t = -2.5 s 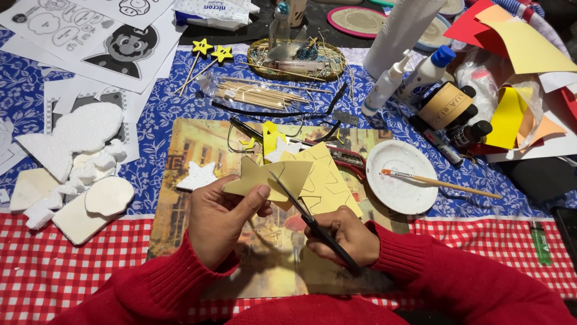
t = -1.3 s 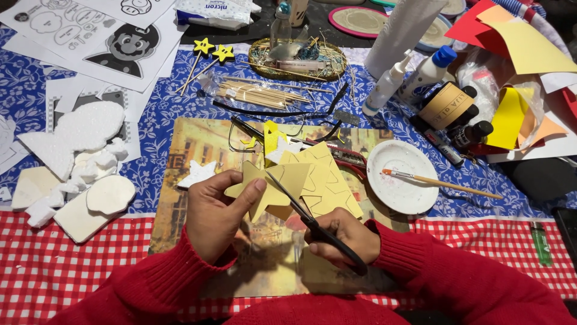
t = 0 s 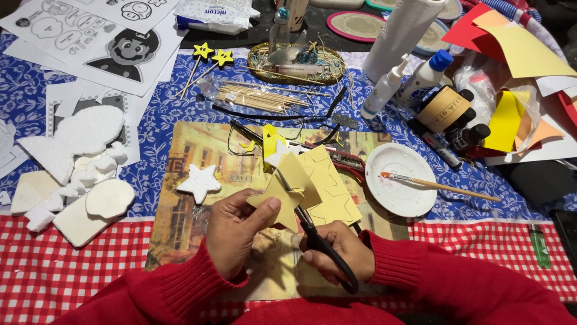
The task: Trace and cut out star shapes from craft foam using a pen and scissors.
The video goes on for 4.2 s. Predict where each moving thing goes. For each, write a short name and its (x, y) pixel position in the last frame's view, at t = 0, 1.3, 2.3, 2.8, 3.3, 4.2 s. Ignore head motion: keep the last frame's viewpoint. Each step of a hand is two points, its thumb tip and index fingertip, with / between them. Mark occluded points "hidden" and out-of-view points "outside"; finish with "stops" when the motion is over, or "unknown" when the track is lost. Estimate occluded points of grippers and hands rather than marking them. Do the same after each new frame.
yellow craft foam star: (278, 202) (281, 209) (277, 212) (280, 216) (278, 216) (253, 193)
left hand: (273, 203)/(276, 196) (271, 200)/(274, 198) (271, 199)/(273, 200) (277, 204)/(277, 204) (275, 205)/(276, 203) (256, 188)/(254, 179)
right hand: (307, 254)/(312, 260) (307, 253)/(310, 259) (312, 248)/(302, 244) (311, 250)/(307, 247) (312, 248)/(298, 234) (317, 247)/(321, 248)

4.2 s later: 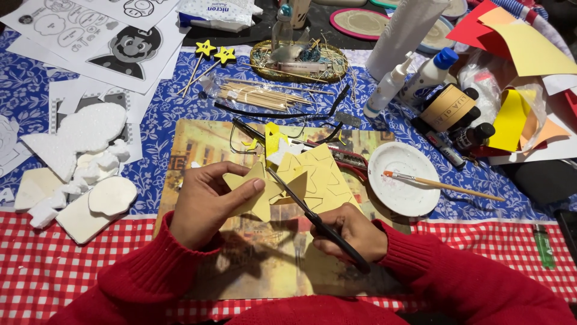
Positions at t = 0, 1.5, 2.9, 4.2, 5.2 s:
black-handled scissors: (313, 218) (311, 218) (311, 227) (305, 230) (311, 201)
yellow craft foam star: (254, 190) (260, 181) (266, 195) (271, 201) (263, 187)
left hand: (257, 184)/(256, 176) (265, 188)/(262, 172) (273, 197)/(272, 183) (275, 199)/(271, 192) (270, 194)/(264, 178)
right hand: (318, 244)/(322, 245) (309, 243)/(316, 241) (313, 249)/(313, 247) (304, 256)/(306, 260) (309, 225)/(309, 224)

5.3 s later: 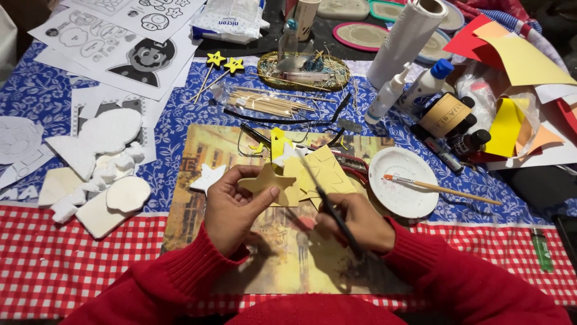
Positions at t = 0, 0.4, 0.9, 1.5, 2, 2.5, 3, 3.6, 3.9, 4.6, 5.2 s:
black-handled scissors: (326, 203) (348, 155) (347, 150) (355, 150) (371, 150) (354, 166) (362, 211) (321, 241) (321, 241) (353, 199) (344, 163)
yellow craft foam star: (268, 184) (293, 185) (301, 186) (301, 178) (309, 165) (303, 171) (332, 167) (297, 178) stops
white styrofoam star: (209, 179) (209, 179) (209, 179) (218, 179) (264, 171) (270, 180) (279, 178) (295, 173) (296, 172) hidden hidden
left hand: (273, 190)/(267, 172) (287, 186)/(286, 175) (278, 184)/(281, 173) (227, 193)/(209, 158) (261, 183)/(250, 147) (265, 194)/(255, 156) (277, 179)/(273, 172) (275, 188)/(287, 161) (275, 195)/(287, 156) (279, 183)/(276, 168) (282, 186)/(281, 172)
right hand: (318, 222)/(322, 224) (310, 198)/(319, 172) (319, 181)/(327, 169) (326, 179)/(332, 165) (335, 172)/(342, 156) (324, 180)/(333, 168) (336, 179)/(348, 170) (323, 205)/(320, 197) (325, 205)/(324, 200) (325, 196)/(321, 186) (312, 195)/(320, 178)

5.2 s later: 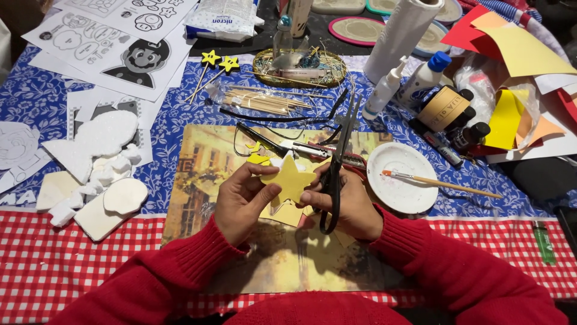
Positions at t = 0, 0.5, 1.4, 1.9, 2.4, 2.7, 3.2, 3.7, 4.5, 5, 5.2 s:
black-handled scissors: (336, 162) (339, 161) (344, 161) (317, 254) (308, 248) stops
yellow craft foam star: (289, 180) (290, 181) (270, 170) (265, 162) (279, 169) (294, 170) (302, 173) (297, 183) (291, 173) (287, 169) (286, 167)
white styrofoam star: hidden (286, 172) hidden hidden (282, 157) (290, 160) (304, 164) hidden hidden hidden hidden
left hand: (276, 187)/(275, 173) (276, 188)/(279, 172) (265, 181)/(261, 164) (258, 169)/(263, 154) (273, 178)/(271, 159) (291, 179)/(286, 161) (295, 185)/(293, 159) (278, 180)/(290, 164) (286, 188)/(282, 165) (281, 181)/(274, 161) (280, 178)/(272, 158)
right hand: (306, 194)/(314, 178) (307, 194)/(316, 178) (329, 191)/(335, 176) (339, 260)/(337, 239) (316, 207)/(316, 184) (312, 188)/(315, 170) (321, 188)/(321, 174) (322, 189)/(316, 175) (345, 159)/(337, 145) stops

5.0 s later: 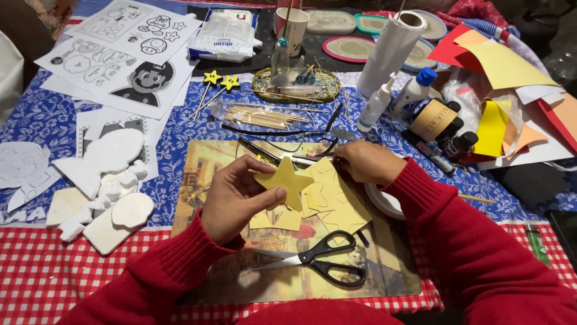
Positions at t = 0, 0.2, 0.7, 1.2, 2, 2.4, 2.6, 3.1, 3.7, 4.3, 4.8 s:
white styrofoam star: hidden hidden hidden hidden (301, 201) (299, 201) (295, 194) (282, 179) (281, 187) (294, 193) (302, 199)
red utility knife: (326, 161) (327, 160) (342, 132) (343, 166) (353, 166) (352, 169) (349, 169) (332, 208) (324, 199) (331, 198) (333, 195)
left hand: (279, 192)/(272, 174) (278, 190)/(271, 171) (272, 185)/(266, 165) (270, 184)/(263, 166) (253, 189)/(250, 192) (276, 206)/(283, 182) (295, 201)/(291, 188) (278, 183)/(279, 170) (277, 194)/(278, 177) (293, 206)/(298, 193) (297, 212)/(305, 193)
right hand: (344, 166)/(334, 159) (343, 167)/(332, 158) (354, 147)/(354, 138) (365, 161)/(335, 162) (326, 198)/(344, 184) (323, 198)/(340, 184) (329, 196)/(335, 179) (319, 219)/(318, 204) (338, 200)/(321, 209) (346, 191)/(317, 200) (332, 199)/(323, 219)

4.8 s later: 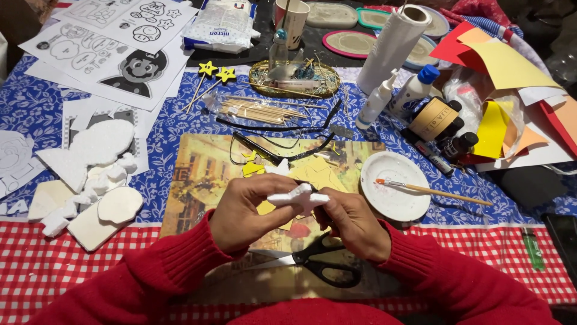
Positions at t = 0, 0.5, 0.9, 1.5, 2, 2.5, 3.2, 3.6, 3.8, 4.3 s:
white styrofoam star: (299, 198) (284, 185) (288, 183) (294, 191) (294, 194) (289, 197) (289, 198) (291, 202) (292, 205) (295, 209)
red utility knife: (331, 195) (332, 192) (332, 214) (330, 214) stops
left hand: (293, 211)/(302, 192) (285, 196)/(288, 188) (284, 190)/(293, 183) (290, 199)/(301, 191) (290, 201)/(301, 194) (297, 213)/(307, 196) (297, 217)/(306, 200) (299, 219)/(307, 203) (301, 221)/(310, 204) (302, 224)/(313, 209)
right hand: (330, 198)/(320, 219) (352, 184)/(318, 198) (336, 220)/(321, 206) (334, 223)/(321, 207) (332, 225)/(320, 205) (332, 226)/(319, 207) (329, 227)/(319, 207) stops

